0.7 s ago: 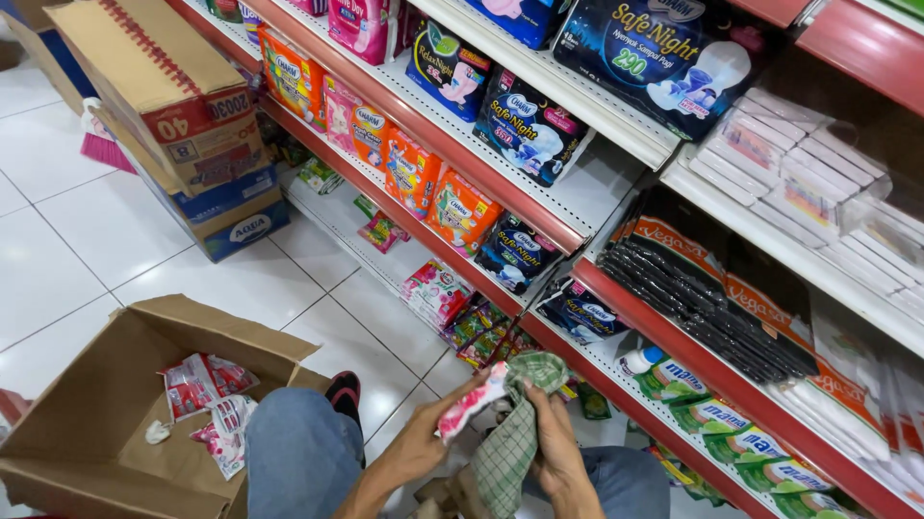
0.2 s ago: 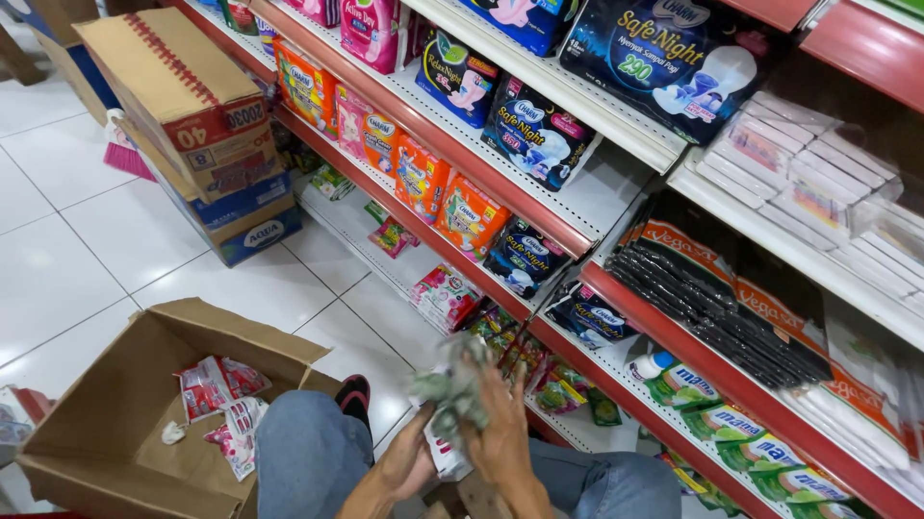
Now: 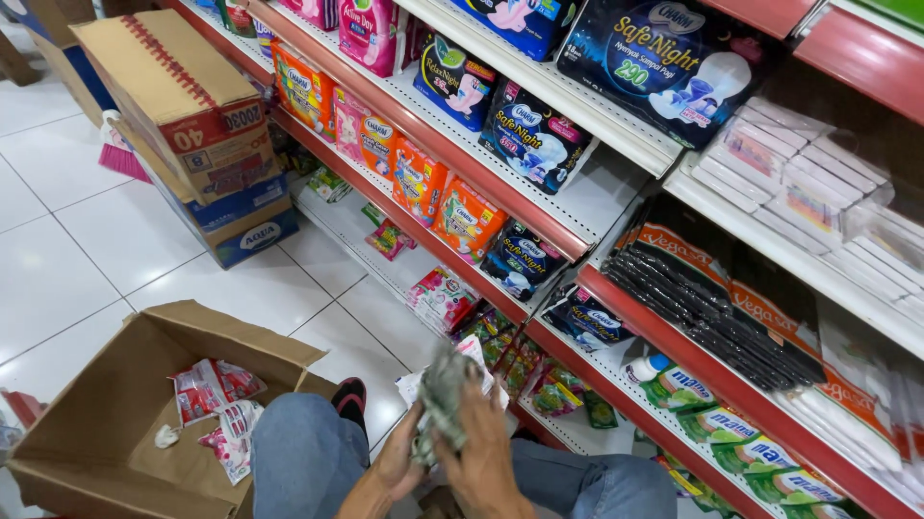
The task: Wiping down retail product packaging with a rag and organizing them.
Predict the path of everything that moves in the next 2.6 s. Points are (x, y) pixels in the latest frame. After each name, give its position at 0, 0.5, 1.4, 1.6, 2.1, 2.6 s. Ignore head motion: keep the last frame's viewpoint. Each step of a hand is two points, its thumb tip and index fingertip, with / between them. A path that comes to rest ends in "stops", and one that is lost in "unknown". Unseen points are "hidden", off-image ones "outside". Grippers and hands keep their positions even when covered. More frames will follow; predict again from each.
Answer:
green checkered rag: (445, 399) (408, 421) (443, 433) (441, 433) (486, 392) (511, 410)
white and pink product pouch: (456, 386) (457, 386) (442, 378) (442, 377) (434, 399) (443, 400)
left hand: (419, 399)/(453, 391) (399, 415)/(440, 408) (398, 390)/(437, 380) (399, 392)/(438, 383) (396, 388)/(438, 380) (378, 364)/(439, 370)
right hand: (442, 424)/(455, 379) (414, 456)/(432, 399) (432, 463)/(457, 413) (433, 462)/(461, 414) (482, 392)/(484, 386) (513, 409)/(508, 397)

